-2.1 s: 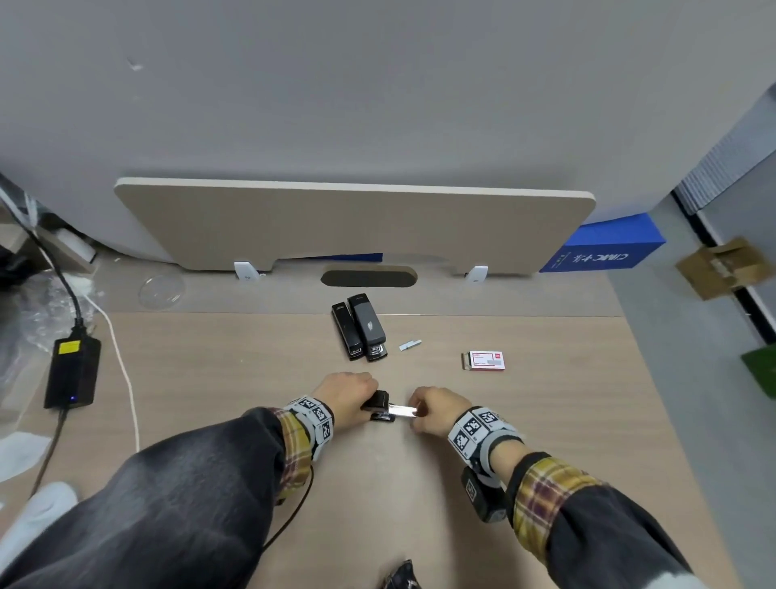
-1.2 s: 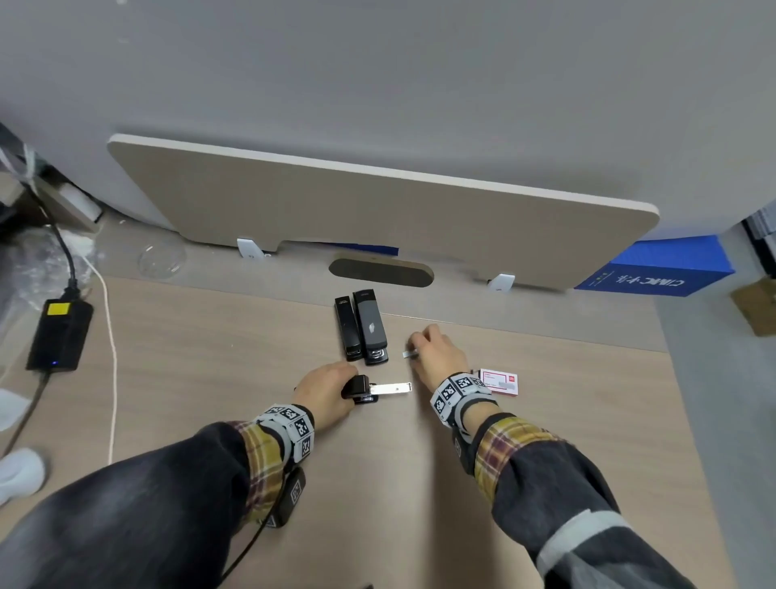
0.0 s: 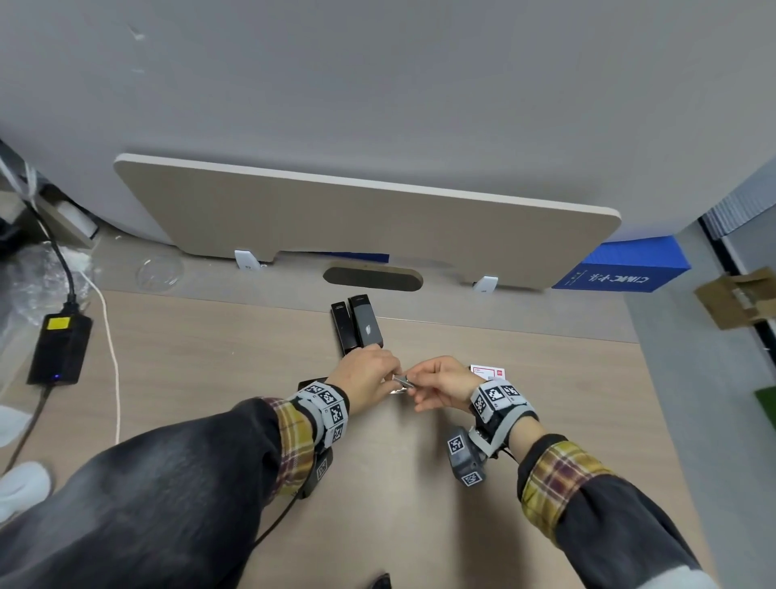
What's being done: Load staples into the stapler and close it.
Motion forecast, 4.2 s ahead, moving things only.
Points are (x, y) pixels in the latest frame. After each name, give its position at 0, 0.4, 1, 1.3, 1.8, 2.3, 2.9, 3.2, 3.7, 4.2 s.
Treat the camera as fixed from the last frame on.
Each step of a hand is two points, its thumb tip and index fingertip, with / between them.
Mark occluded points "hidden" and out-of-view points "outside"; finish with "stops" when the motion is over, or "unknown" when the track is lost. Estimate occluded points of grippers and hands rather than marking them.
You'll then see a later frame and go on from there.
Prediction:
strip of staples: (404, 383) (387, 368) (386, 367) (386, 367) (385, 367) (386, 369) (386, 370) (387, 369) (384, 377) hidden
left hand: (402, 385)/(396, 378) (385, 377)/(376, 371) (385, 377)/(375, 373) (385, 377)/(375, 374) (385, 375)/(375, 373) (385, 375)/(376, 373) (384, 375)/(375, 373) (384, 377)/(375, 374) (395, 386)/(381, 374) (356, 394)/(351, 383)
right hand: (407, 378)/(400, 382) (421, 375)/(408, 369) (403, 389)/(396, 386) (404, 389)/(394, 390) (407, 389)/(397, 384) (397, 388)/(393, 384) (400, 396)/(393, 382) (411, 399)/(389, 391) (392, 380)/(393, 377) (401, 379)/(395, 380)

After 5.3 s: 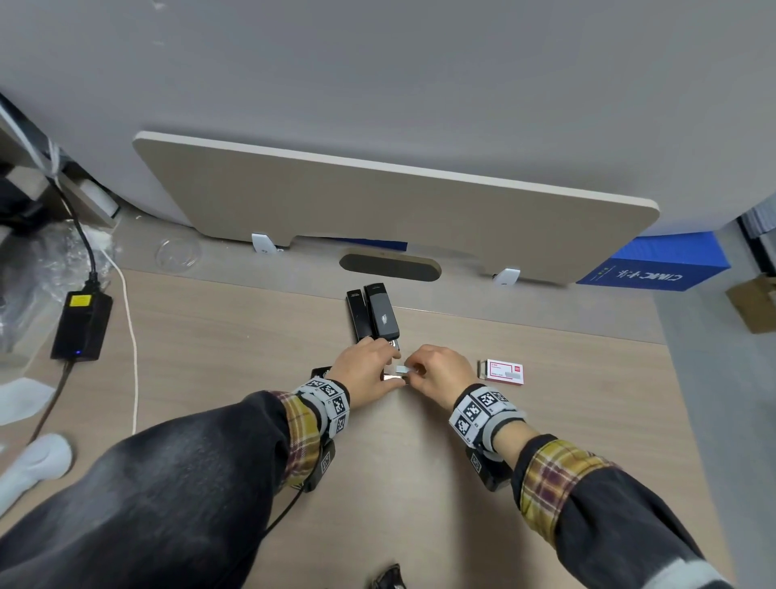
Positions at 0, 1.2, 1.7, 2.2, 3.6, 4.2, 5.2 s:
black stapler with sliding metal tray: (386, 375) (373, 376) (373, 375) (364, 377) (360, 375) (345, 373) (359, 386)
left hand: (405, 378)/(399, 356) (377, 382)/(373, 369) (377, 384)/(370, 368) (357, 390)/(352, 368) (346, 392)/(347, 370) (332, 388)/(330, 368) (334, 387)/(352, 373)
right hand: (410, 372)/(408, 368) (416, 400)/(402, 389) (425, 392)/(421, 378) (419, 386)/(418, 390) (401, 394)/(388, 384) (387, 391)/(369, 381) (402, 381)/(390, 373)

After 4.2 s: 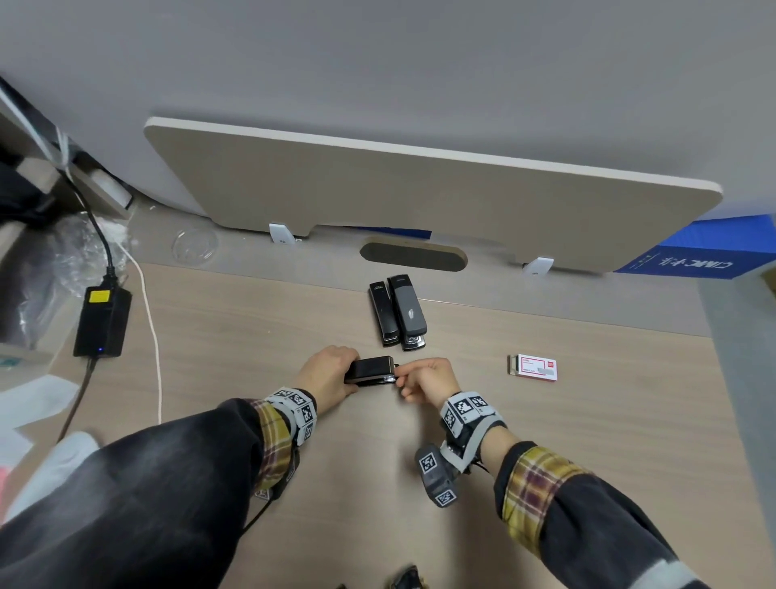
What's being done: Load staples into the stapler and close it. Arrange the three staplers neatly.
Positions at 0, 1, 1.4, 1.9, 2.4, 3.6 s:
black stapler with sliding metal tray: (371, 370) (386, 383) (373, 374) (349, 335) (362, 314) (360, 320)
left hand: (358, 385)/(354, 364) (360, 385)/(377, 370) (379, 341)/(344, 344) (358, 320)/(340, 303) (373, 301)/(363, 280) (372, 285)/(357, 281)
right hand: (415, 389)/(395, 378) (431, 379)/(418, 370) (440, 346)/(430, 346) (434, 321)/(434, 311) (396, 314)/(411, 297) (407, 317)/(421, 314)

